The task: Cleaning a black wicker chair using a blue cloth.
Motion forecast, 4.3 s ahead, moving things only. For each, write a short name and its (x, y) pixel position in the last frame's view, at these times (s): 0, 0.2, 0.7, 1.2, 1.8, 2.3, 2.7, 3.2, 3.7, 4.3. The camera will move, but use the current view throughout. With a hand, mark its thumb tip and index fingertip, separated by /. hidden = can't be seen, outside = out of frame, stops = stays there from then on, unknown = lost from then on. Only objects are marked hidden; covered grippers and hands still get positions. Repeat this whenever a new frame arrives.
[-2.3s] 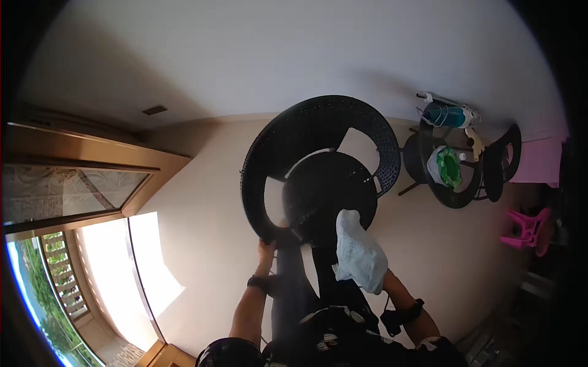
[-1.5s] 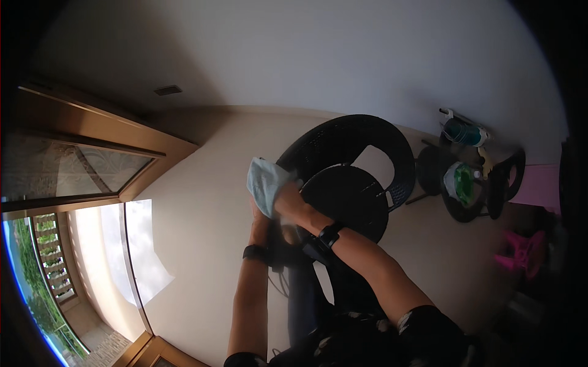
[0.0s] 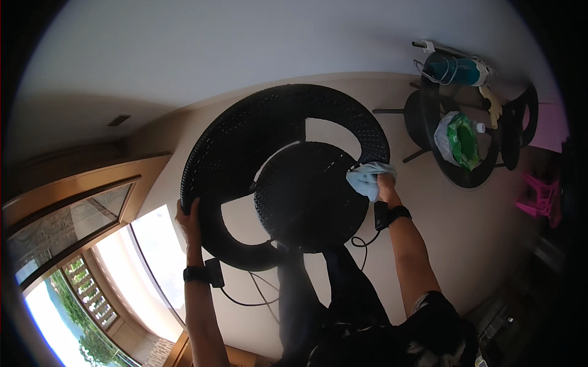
black wicker chair: (289, 174) (247, 199) (253, 201) (250, 203) (259, 200) (262, 190) (256, 190) (269, 182) (266, 187) (267, 175)
light blue cloth: (369, 179) (334, 171) (191, 146) (227, 267) (261, 251) (218, 154) (284, 121) (224, 173) (252, 173) (247, 191)
left hand: (189, 205)/(183, 203) (175, 221)/(169, 222) (173, 208)/(173, 198) (173, 253)/(180, 238) (175, 215)/(171, 200) (175, 222)/(170, 209) (177, 225)/(168, 215) (171, 230)/(163, 220) stops
right hand: (362, 170)/(364, 168) (347, 160)/(350, 157) (201, 162)/(200, 155) (241, 276)/(233, 270) (254, 260)/(254, 257) (214, 163)/(220, 147) (261, 133)/(266, 119) (216, 189)/(218, 172) (246, 175)/(247, 172) (246, 185)/(245, 185)

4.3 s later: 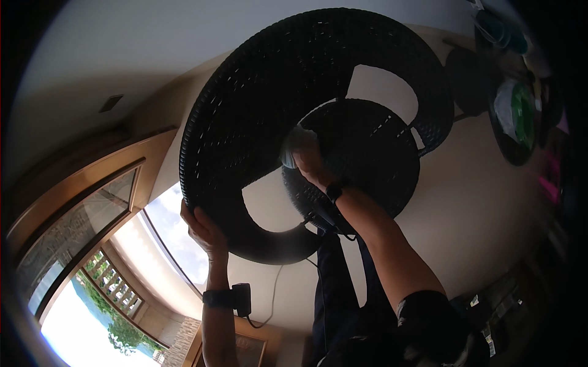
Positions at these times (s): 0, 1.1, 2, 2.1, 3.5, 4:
black wicker chair: (326, 128) (327, 136) (328, 141) (329, 140) (309, 163) (322, 162)
light blue cloth: (296, 145) (386, 120) (436, 97) (437, 103) (395, 113) (320, 213)
left hand: (195, 207)/(185, 194) (194, 202)/(180, 196) (193, 200)/(179, 195) (194, 200)/(180, 195) (201, 195)/(188, 188) (196, 194)/(183, 188)
right hand: (295, 138)/(293, 138) (388, 140)/(391, 122) (429, 126)/(447, 99) (428, 130)/(448, 105) (403, 138)/(396, 118) (337, 222)/(323, 214)

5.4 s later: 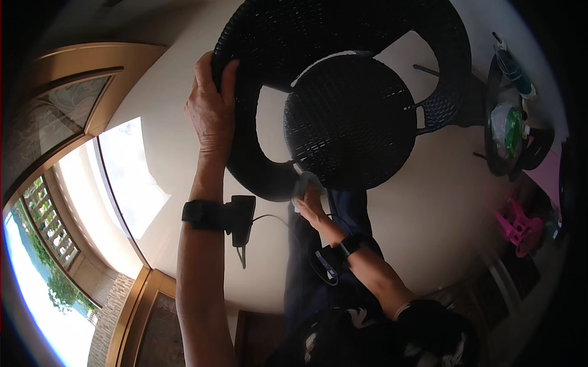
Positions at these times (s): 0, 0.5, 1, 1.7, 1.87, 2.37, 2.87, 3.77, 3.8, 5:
black wicker chair: (340, 92) (339, 84) (364, 72) (365, 97) (377, 117) (430, 217) (434, 223) (416, 239) (415, 243) (421, 281)
light blue cloth: (306, 185) (242, 153) (256, 13) (281, 27) (292, 54) (395, 267) (430, 258) (407, 279) (407, 282) hidden
left hand: (238, 62)/(218, 56) (228, 65)/(221, 65) (227, 73)/(230, 70) (253, 96)/(241, 74) (264, 124)/(253, 97) (331, 220)/(348, 205) (358, 269)/(387, 233) (385, 244)/(377, 223) (386, 246)/(377, 226) (481, 192)/(478, 191)
right hand: (297, 192)/(302, 183) (236, 178)/(234, 148) (268, 53)/(251, 12) (241, 64)/(243, 40) (250, 94)/(256, 68) (388, 274)/(407, 265) (423, 246)/(435, 238) (399, 279)/(405, 273) (398, 282)/(405, 276) (413, 306)/(412, 305)

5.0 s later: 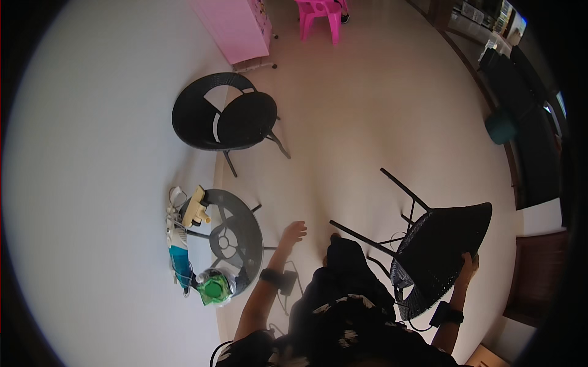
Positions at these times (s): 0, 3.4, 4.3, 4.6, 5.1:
black wicker chair: (432, 252) hidden (379, 148) (379, 145) (386, 171)
light blue cloth: hidden hidden (377, 159) (369, 153) (361, 147)
left hand: (299, 226)/(304, 222) (297, 163)/(294, 163) (360, 108)/(365, 107) (386, 127)/(402, 129) (367, 131)/(375, 132)

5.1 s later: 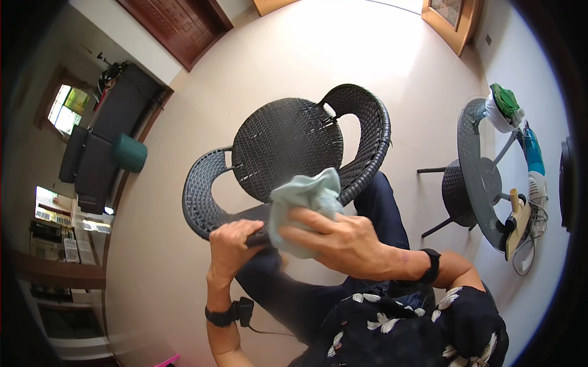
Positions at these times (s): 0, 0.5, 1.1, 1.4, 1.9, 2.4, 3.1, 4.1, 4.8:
black wicker chair: (287, 165) (292, 166) (263, 186) (249, 198) (241, 203) (232, 205) (232, 218) (234, 209) (231, 208)
light blue cloth: (303, 204) (381, 115) (340, 156) (283, 234) (300, 209) (300, 196) (294, 248) (287, 161) (290, 159)
left hand: (266, 238)/(259, 226) (266, 247)/(257, 234) (179, 255)/(181, 240) (249, 290)/(245, 262) (260, 277)/(257, 255) (241, 278)/(243, 262) (192, 307)/(198, 285) (286, 209)/(270, 202) (286, 211)/(270, 204)
right hand: (315, 243)/(293, 228) (391, 125)/(376, 111) (353, 168)/(343, 146) (292, 269)/(275, 252) (308, 232)/(299, 215) (301, 197)/(294, 195) (311, 257)/(297, 253) (294, 178)/(289, 159) (281, 148)/(282, 151)

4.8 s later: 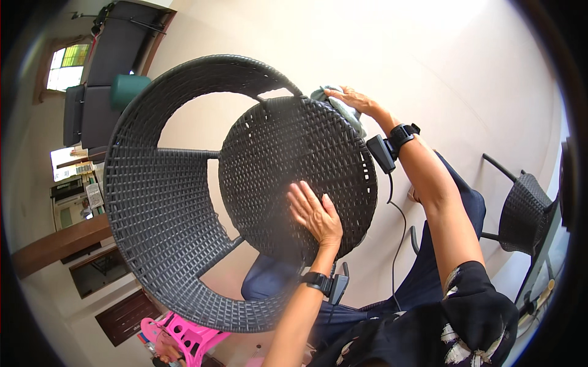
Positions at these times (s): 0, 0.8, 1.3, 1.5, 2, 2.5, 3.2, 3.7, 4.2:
black wicker chair: (246, 188) (267, 165) (269, 167) (269, 169) (269, 166) (256, 188) (257, 203) (275, 192) (256, 200)
light blue cloth: (338, 106) (345, 127) (341, 127) (338, 124) (351, 123) (364, 121) (364, 221) (371, 198) (331, 194)
left hand: (325, 195)/(303, 182) (322, 211)/(294, 199) (323, 205)/(296, 193) (322, 204)/(296, 191) (324, 203)/(298, 190) (325, 194)/(302, 181) (320, 183)/(298, 171) (320, 190)/(297, 177) (302, 203)/(279, 190)
right hand: (326, 93)/(327, 90) (345, 131)/(346, 121) (347, 117)/(336, 116) (338, 122)/(327, 119) (311, 166)/(302, 167) (364, 124)/(357, 131) (358, 244)/(357, 232) (360, 214)/(363, 199) (340, 201)/(337, 197)

